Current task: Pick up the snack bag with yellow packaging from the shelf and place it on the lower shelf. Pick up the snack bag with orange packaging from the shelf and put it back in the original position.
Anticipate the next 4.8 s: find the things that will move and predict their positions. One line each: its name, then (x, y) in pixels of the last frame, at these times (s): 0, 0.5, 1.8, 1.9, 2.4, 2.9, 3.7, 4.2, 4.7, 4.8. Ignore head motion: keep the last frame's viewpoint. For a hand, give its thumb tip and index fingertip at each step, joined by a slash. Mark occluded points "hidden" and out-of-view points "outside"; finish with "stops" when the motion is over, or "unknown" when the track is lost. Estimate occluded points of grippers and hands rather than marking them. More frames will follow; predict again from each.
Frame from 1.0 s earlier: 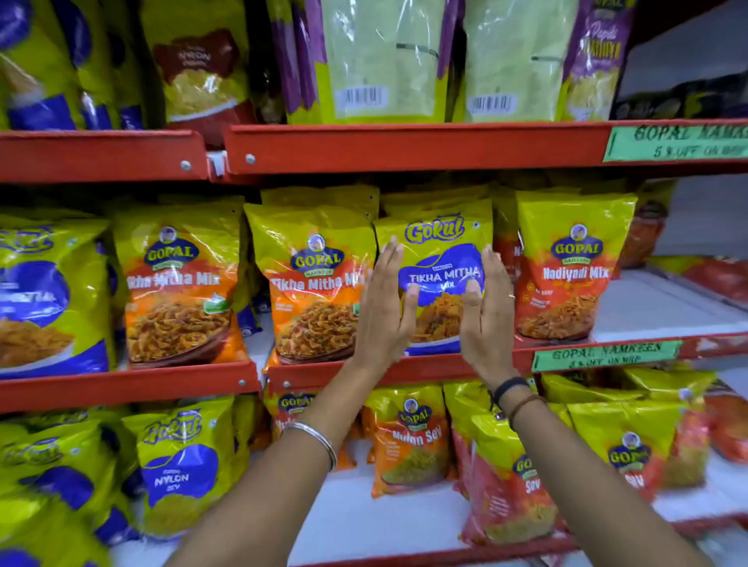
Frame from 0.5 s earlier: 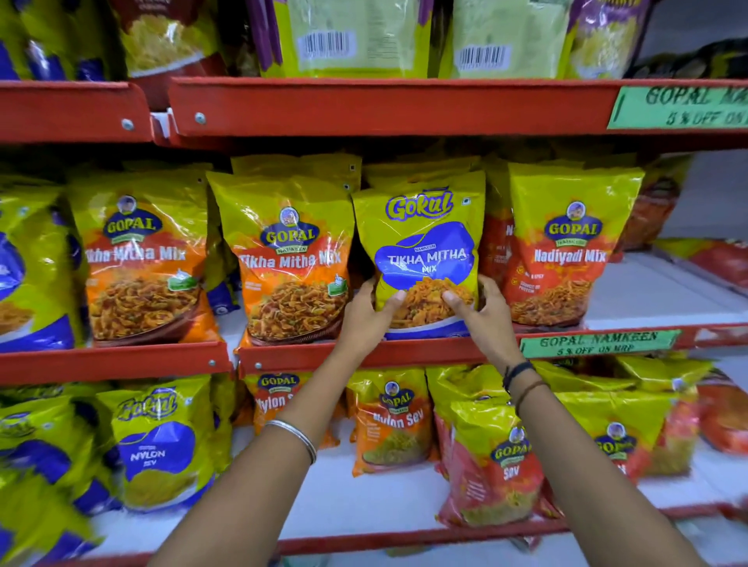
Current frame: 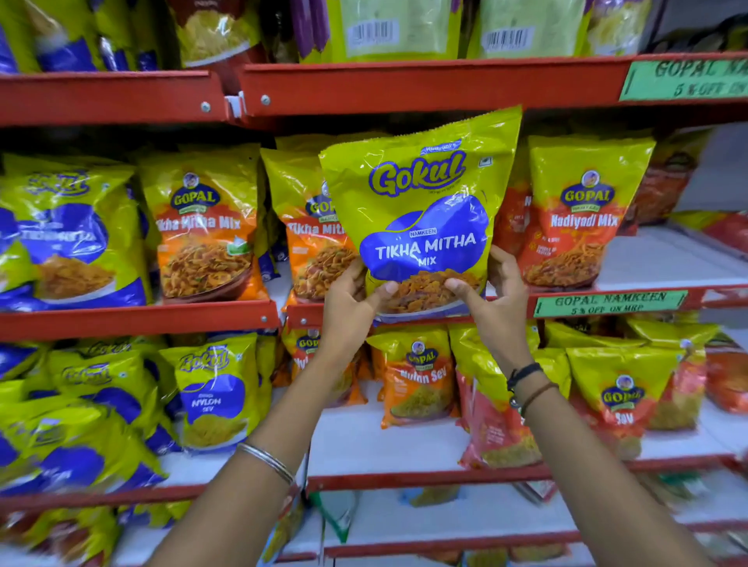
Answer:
yellow and blue Gokul Tikha Mitha Mix bag: (422, 220) (355, 372) (340, 407) stops
orange Gopal Tikha Mitha Mix bag: (203, 228) (203, 228) (203, 228) (201, 224) (201, 228) (255, 248) (386, 311) (456, 210) (443, 246) (451, 222)
left hand: (397, 284)/(387, 257) (329, 425)/(323, 393) (182, 282)/(171, 266) (181, 262)/(158, 241) (175, 274)/(166, 251) (219, 311)/(205, 279) (359, 365)/(339, 331) (428, 267)/(411, 234) (409, 289)/(396, 266) (393, 301)/(386, 277)
right hand: (448, 280)/(476, 247) (373, 420)/(391, 390) (270, 279)/(279, 264) (240, 264)/(260, 243) (209, 259)/(244, 250) (292, 298)/(296, 273) (422, 355)/(430, 336) (486, 258)/(493, 238) (468, 287)/(487, 264) (468, 303)/(485, 276)

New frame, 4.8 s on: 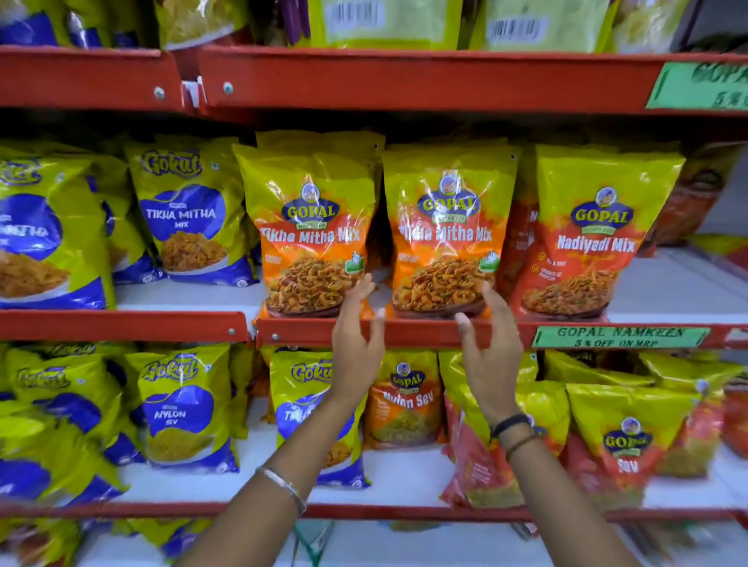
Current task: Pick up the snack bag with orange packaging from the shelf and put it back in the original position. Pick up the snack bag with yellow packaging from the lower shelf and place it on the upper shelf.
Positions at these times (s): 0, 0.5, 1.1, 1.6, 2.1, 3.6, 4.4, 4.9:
yellow and blue Gokul Tikha Mitha Mix bag: (311, 416) (323, 402) (321, 418) (220, 347) (156, 276) (164, 217) (172, 218) (172, 218)
left hand: (378, 311)/(372, 283) (303, 429)/(275, 402) (285, 467)/(287, 443) (171, 414)/(173, 386) (110, 344)/(111, 318) (125, 200)/(94, 169) (297, 255)/(281, 211) (327, 263)/(306, 220)
right hand: (463, 318)/(486, 289) (347, 435)/(362, 410) (332, 462)/(345, 434) (226, 407)/(249, 377) (173, 333)/(191, 307) (184, 217)/(218, 185) (316, 254)/(337, 217) (355, 268)/(371, 226)

